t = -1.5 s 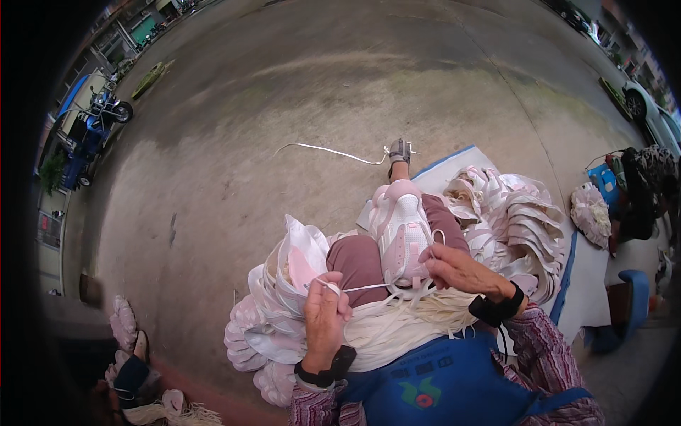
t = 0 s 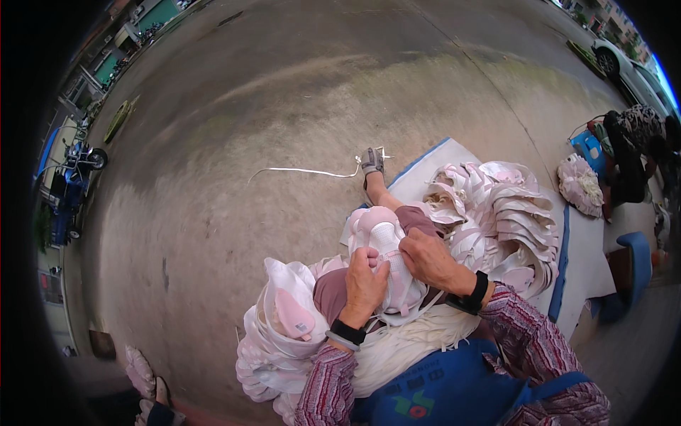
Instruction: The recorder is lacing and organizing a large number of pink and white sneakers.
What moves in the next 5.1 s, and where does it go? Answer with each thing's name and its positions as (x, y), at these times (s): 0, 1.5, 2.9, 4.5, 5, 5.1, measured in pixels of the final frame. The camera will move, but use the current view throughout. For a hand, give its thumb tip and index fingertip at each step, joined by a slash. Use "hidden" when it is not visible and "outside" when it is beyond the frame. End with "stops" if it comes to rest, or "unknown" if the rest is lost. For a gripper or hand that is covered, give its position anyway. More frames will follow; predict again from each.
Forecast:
pink and white sneaker upper: (392, 261) (393, 262) (391, 260) (385, 266) (381, 256) (379, 255)
left hand: (387, 263)/(375, 253) (388, 265)/(376, 257) (392, 269)/(377, 259) (381, 256)/(377, 251) (366, 248)/(365, 246) (365, 251)/(365, 249)
right hand: (408, 253)/(406, 250) (408, 252)/(410, 252) (403, 256)/(405, 255) (390, 251)/(391, 248) stops

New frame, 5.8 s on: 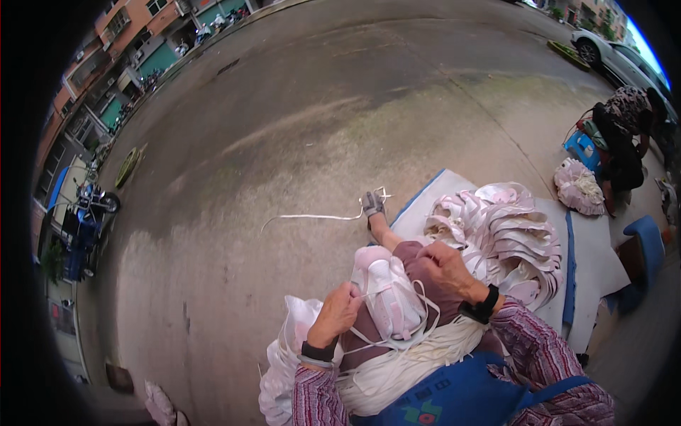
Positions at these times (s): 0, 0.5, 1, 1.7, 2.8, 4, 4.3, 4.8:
pink and white sneaker upper: (389, 294) (386, 290) (368, 311) (381, 296) (390, 299) (397, 299) (429, 291) (388, 298)
white shoelace: (392, 285) (384, 291) (389, 331) (380, 317) (308, 342) (408, 306) (422, 284) (384, 289)
left hand: (360, 300)/(355, 300) (382, 303)/(381, 297) (371, 322)/(377, 315) (382, 328)/(392, 324) outside (275, 369)/(270, 360) (187, 411)/(177, 402) (365, 311)/(359, 303)
right hand: (423, 263)/(420, 259) (389, 290)/(382, 286) (413, 389)/(407, 398) (385, 326)/(382, 323) (418, 301)/(417, 292) (568, 203)/(561, 208) (593, 196)/(591, 181) (412, 284)/(412, 280)

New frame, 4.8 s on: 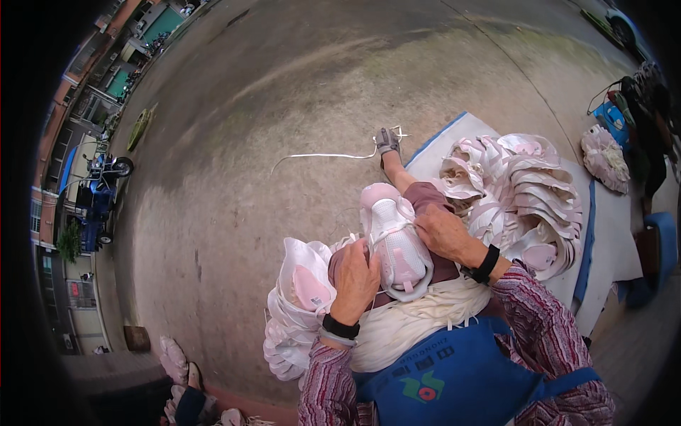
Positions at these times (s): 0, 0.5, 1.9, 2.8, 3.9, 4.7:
left hand: (368, 253)/(363, 244) (362, 241)/(361, 244) (372, 244)/(369, 244) (377, 235)/(373, 235) (394, 253)/(379, 231) (404, 236)/(396, 233)
right hand: (422, 227)/(423, 223) (426, 202)/(425, 199) (415, 227)/(415, 226) (413, 226)/(415, 230) (417, 245)/(415, 223) (422, 239)/(416, 226)

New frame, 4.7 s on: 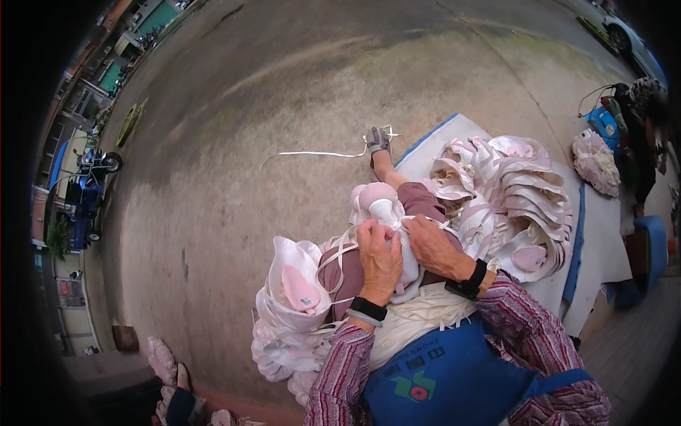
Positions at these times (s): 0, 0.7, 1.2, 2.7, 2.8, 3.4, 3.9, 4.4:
white shoelace: (392, 226) (395, 226) (397, 226) (386, 232) (384, 234) (380, 235) (384, 231) (401, 240)
left hand: (394, 236)/(387, 233) (396, 234)/(387, 234) (397, 237)/(390, 234) (385, 250)/(371, 231) (383, 251)/(375, 233) (371, 249)/(372, 236) (422, 308)/(411, 275) (428, 311)/(422, 284)
right hand: (413, 239)/(406, 226) (411, 240)/(405, 226) (411, 244)/(403, 228) (386, 244)/(389, 238) (386, 245)/(390, 239) (383, 247)/(389, 244) (403, 215)/(403, 216) (465, 194)/(476, 211)

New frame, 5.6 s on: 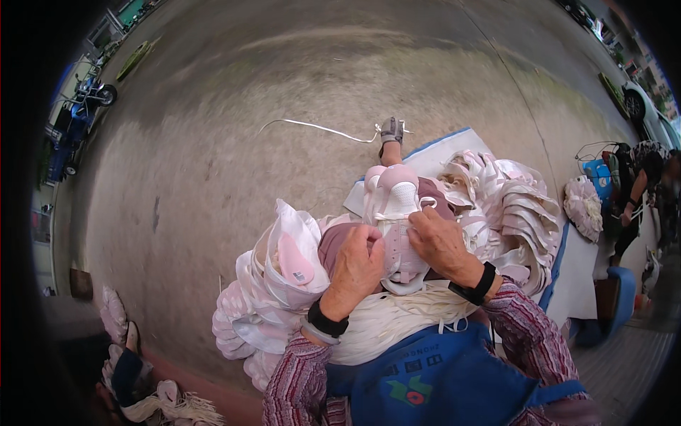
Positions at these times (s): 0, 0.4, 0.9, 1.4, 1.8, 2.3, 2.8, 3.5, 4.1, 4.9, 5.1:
white shoelace: (396, 218) (401, 226) (400, 225) (400, 223) (400, 222) (405, 224) (403, 222) (406, 226) (404, 224) (405, 234) (408, 232)
left hand: (382, 242)/(377, 238) (389, 219)/(378, 228) (387, 218)/(385, 220) (391, 223)/(386, 227) (382, 220)/(385, 218) (387, 224)/(389, 215) (391, 228)/(378, 217) (387, 214)/(390, 225) (405, 249)/(404, 271) (413, 249)/(418, 263) (417, 260)/(420, 274)
right hand: (414, 230)/(417, 221) (419, 253)/(426, 249) (415, 272)/(422, 266) (417, 264)/(422, 260) (417, 263)/(421, 260) (437, 261)/(441, 255) (439, 264)/(444, 258) (451, 275)/(453, 272) (431, 237)/(435, 227) (424, 288)/(426, 287) (424, 226)/(426, 221)

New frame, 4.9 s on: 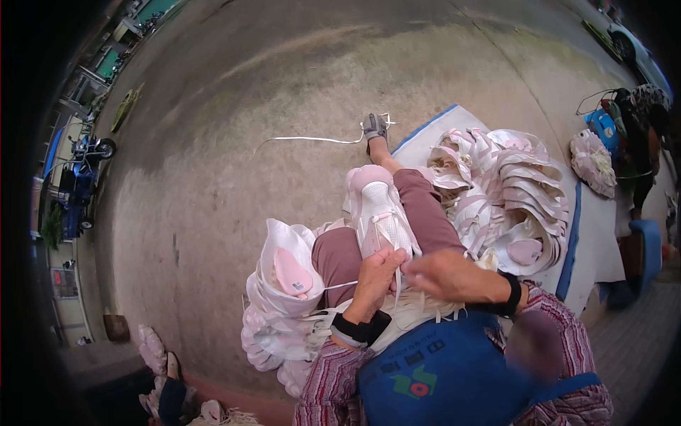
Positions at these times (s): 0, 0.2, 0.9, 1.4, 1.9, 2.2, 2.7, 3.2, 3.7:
white shoelace: (387, 232) (391, 230) (395, 242) (390, 238) (381, 243) (370, 248) (385, 267) (371, 239) (371, 251)
left hand: (400, 246)/(409, 257) (405, 256)/(413, 269) (403, 286)/(399, 296) (404, 274)/(402, 288) (385, 275)/(389, 285) (323, 291)/(340, 318) (278, 254)/(291, 249) (320, 292)/(335, 309) (350, 319)/(361, 330)
right hand: (410, 284)/(416, 282) (407, 221)/(409, 215) (411, 204)/(413, 206) (414, 254)/(424, 237) (432, 262)/(440, 250) (424, 263)/(433, 250) (484, 206)/(473, 214) (416, 263)/(427, 247) (416, 258)/(420, 251)

